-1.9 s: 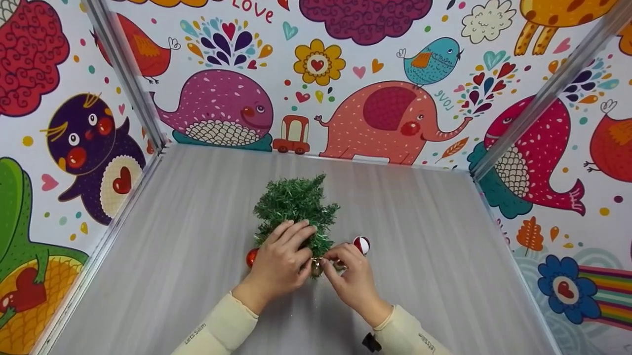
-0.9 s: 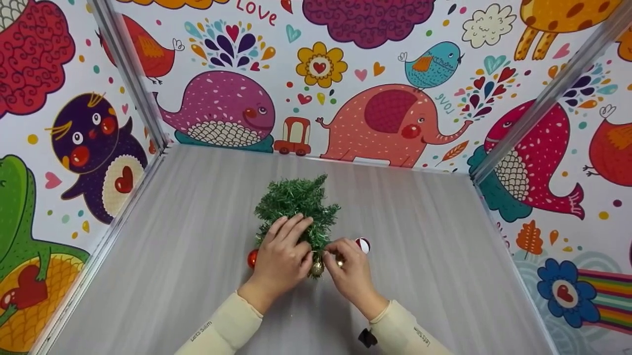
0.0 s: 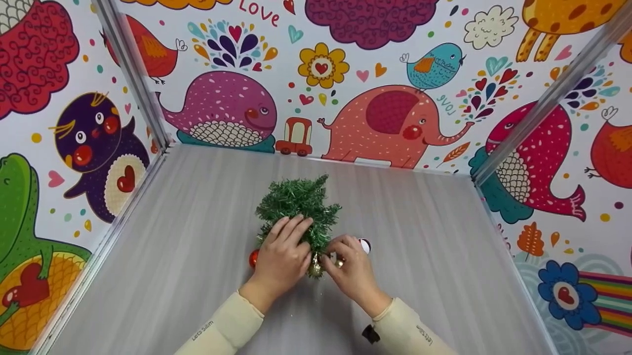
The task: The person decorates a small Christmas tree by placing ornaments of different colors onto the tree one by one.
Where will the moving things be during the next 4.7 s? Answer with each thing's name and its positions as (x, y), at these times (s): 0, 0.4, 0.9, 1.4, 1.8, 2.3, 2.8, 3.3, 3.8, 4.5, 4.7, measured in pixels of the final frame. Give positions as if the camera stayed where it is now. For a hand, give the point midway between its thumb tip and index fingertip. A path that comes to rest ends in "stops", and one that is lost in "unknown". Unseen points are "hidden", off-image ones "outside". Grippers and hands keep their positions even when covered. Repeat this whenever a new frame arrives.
left hand: (307, 254) (308, 255) (312, 251) (319, 245) (321, 245) (321, 246) (320, 245) (316, 246) stops
right hand: (324, 259) (324, 258) (325, 259) (356, 254) (371, 252) (364, 249) stops

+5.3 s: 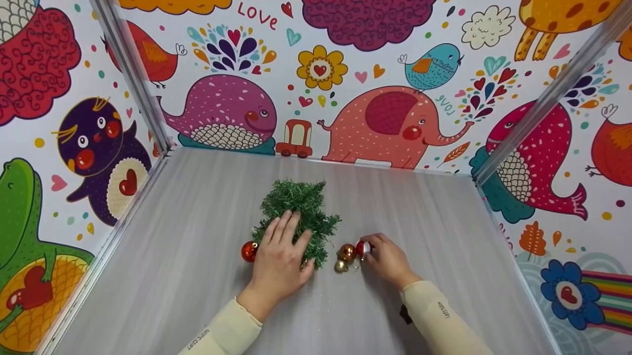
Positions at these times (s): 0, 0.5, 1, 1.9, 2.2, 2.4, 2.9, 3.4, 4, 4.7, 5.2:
left hand: (312, 249) (310, 249) (305, 249) (294, 246) (291, 243) (288, 244) (281, 243) (280, 243) (284, 238) stops

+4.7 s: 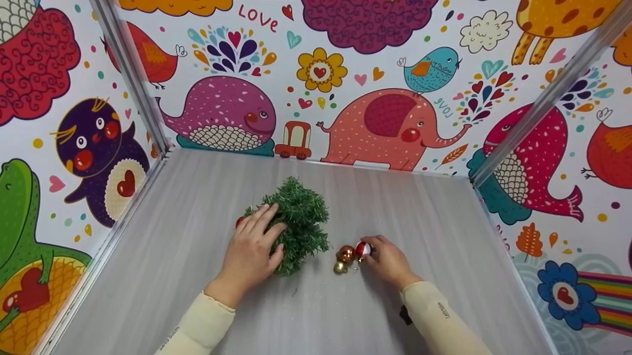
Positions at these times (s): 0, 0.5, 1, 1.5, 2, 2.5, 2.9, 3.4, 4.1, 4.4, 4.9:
red and white ball ornament: (363, 250) (366, 249) (372, 245) (358, 242) (345, 244) (341, 246) (338, 247) (334, 249) (327, 260) (321, 267) (310, 278)
left hand: (283, 239) (283, 239) (283, 240) (283, 239) (283, 238) (284, 239) (291, 243) (311, 264) (311, 258) stops
right hand: (363, 253) (367, 252) (372, 249) (359, 246) (346, 249) (342, 252) (340, 252) (335, 255) (330, 264) (326, 265) (319, 262)

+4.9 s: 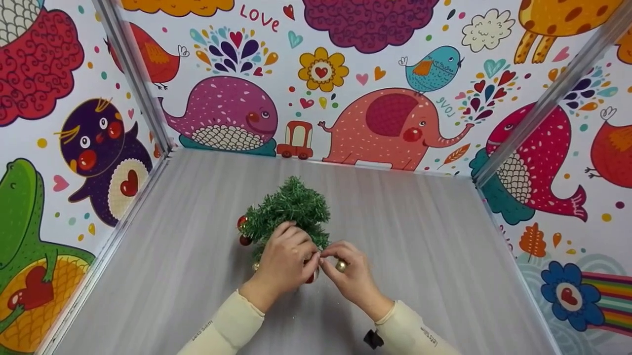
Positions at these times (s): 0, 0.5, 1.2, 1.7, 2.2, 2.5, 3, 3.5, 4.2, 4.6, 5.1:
red and white ball ornament: (311, 277) (318, 264) (322, 255) (319, 253) (317, 253) (314, 255) (316, 258) (312, 263) stops
left hand: (316, 257) (314, 254) (313, 245) (313, 243) (312, 242) (311, 245) (313, 250) (311, 249) (286, 232) stops
right hand: (320, 261) (331, 255) (328, 244) (328, 242) (328, 240) (328, 243) (328, 249) (328, 249) (353, 252) (348, 256) (348, 257)

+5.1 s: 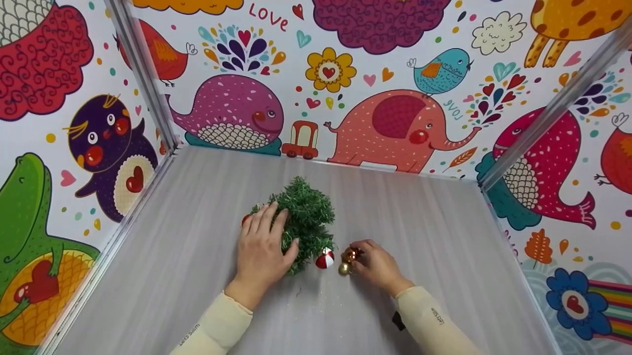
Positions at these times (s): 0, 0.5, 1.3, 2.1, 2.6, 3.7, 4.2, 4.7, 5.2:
left hand: (291, 229) (288, 229) (284, 226) (284, 221) (282, 218) (289, 231) (289, 236) (287, 234) (285, 234)

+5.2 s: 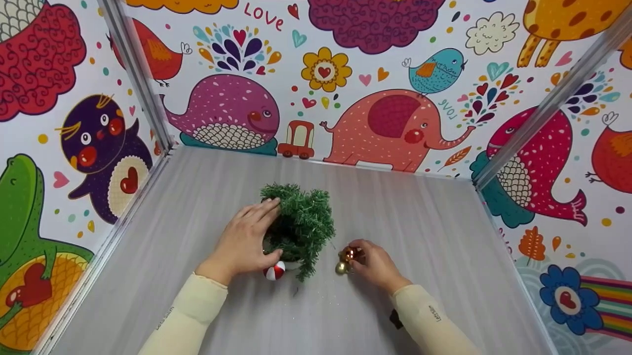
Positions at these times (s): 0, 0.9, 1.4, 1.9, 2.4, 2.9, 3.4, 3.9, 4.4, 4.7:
shiny copper ball ornament: (348, 255) (351, 247) (345, 249) (336, 254) (334, 256) (329, 264) (314, 273) (318, 272) (321, 264) (320, 263)
left hand: (282, 233) (285, 234) (293, 241) (314, 256) (313, 253) (314, 254) (317, 254) (318, 256) (314, 251) (311, 248)
right hand: (349, 258) (351, 251) (345, 254) (337, 259) (336, 260) (331, 266) (322, 263) (322, 261) (325, 253) (324, 249)

